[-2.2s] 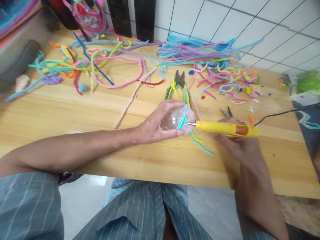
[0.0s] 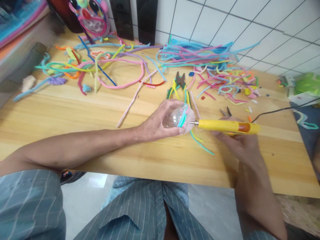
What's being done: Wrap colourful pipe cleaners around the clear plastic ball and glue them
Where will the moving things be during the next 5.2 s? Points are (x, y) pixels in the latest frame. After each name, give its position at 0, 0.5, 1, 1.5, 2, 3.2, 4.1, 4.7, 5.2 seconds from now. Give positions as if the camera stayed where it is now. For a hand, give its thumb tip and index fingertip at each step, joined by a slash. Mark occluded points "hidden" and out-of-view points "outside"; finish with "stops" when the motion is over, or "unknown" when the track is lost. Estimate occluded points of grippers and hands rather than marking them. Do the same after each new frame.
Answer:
clear plastic ball wrapped with pipe cleaners: (179, 118) (179, 118) (179, 118) (178, 118) (178, 118) (179, 119) (178, 119) (175, 111) (175, 112)
yellow hot glue gun: (227, 127) (227, 127) (223, 128) (222, 128) (225, 128) hidden (283, 127) stops
teal-handled needle-nose pliers: (229, 115) (229, 115) (229, 115) (229, 115) (229, 115) (229, 115) (233, 122) (207, 130) (203, 129)
left hand: (183, 134)/(186, 106) (183, 134)/(186, 106) (183, 134)/(185, 105) (182, 133)/(185, 105) (183, 134)/(185, 105) (182, 133)/(184, 106) (181, 130)/(182, 105) (180, 125)/(180, 100) (181, 126)/(180, 100)

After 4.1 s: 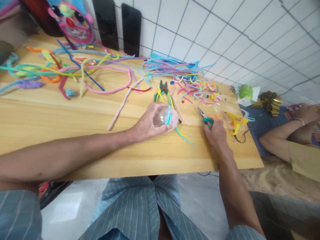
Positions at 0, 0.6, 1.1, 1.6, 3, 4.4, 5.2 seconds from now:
clear plastic ball wrapped with pipe cleaners: (166, 118) (163, 112) (163, 112) (163, 112) (164, 113) (162, 106) (162, 107)
teal-handled needle-nose pliers: (206, 119) (187, 124) (185, 123) (185, 124) (185, 122) (182, 124) (181, 125)
left hand: (169, 127)/(168, 107) (168, 123)/(166, 103) (169, 124)/(166, 102) (169, 124)/(167, 103) (165, 128)/(167, 102) (160, 100)/(159, 94) (164, 107)/(159, 96)
right hand: (205, 124)/(208, 118) (188, 129)/(189, 120) (185, 129)/(185, 121) (185, 130)/(184, 122) (183, 128)/(184, 120) (182, 128)/(180, 121) (181, 129)/(179, 122)

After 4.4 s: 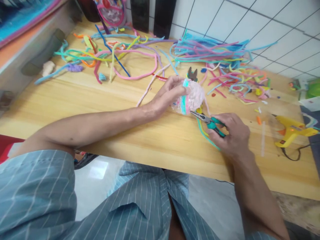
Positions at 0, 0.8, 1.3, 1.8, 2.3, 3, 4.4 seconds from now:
clear plastic ball wrapped with pipe cleaners: (188, 97) (188, 99) (187, 100) (187, 100) (187, 104) (187, 99) (187, 103)
teal-handled needle-nose pliers: (210, 122) (208, 123) (209, 123) (208, 123) (229, 110) (229, 115) (229, 115)
left hand: (186, 90)/(186, 83) (191, 98)/(186, 86) (194, 102)/(186, 87) (195, 103)/(186, 86) (193, 105)/(185, 89) (188, 95)/(183, 83) (185, 97)/(183, 91)
right hand: (207, 127)/(207, 118) (206, 128)/(206, 118) (205, 128)/(206, 119) (205, 129)/(205, 119) (223, 115)/(227, 110) (187, 119)/(189, 103) (189, 121)/(185, 113)

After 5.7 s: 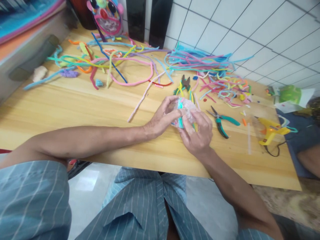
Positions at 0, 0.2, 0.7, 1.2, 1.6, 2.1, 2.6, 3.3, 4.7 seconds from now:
clear plastic ball wrapped with pipe cleaners: (182, 113) (182, 114) (184, 115) (184, 115) (188, 129) stops
left hand: (183, 112)/(179, 99) (184, 114)/(180, 100) (188, 119)/(181, 103) (188, 123)/(182, 103) (184, 141)/(196, 117) (182, 144)/(199, 121) (182, 143)/(198, 120) stops
right hand: (179, 127)/(180, 117) (179, 131)/(182, 119) (178, 129)/(181, 121) (180, 128)/(186, 120) (250, 99)/(247, 105) (225, 87)/(225, 95) (235, 83)/(235, 87) (259, 82)/(260, 86) (205, 96)/(204, 100)

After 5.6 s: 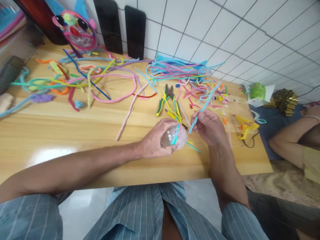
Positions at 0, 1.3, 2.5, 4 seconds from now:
light blue pipe cleaner: (205, 107) (212, 117) (216, 115) (200, 116)
right hand: (196, 113)/(192, 117) (179, 137)/(179, 137) (176, 139)/(179, 137) (177, 134)/(182, 130)

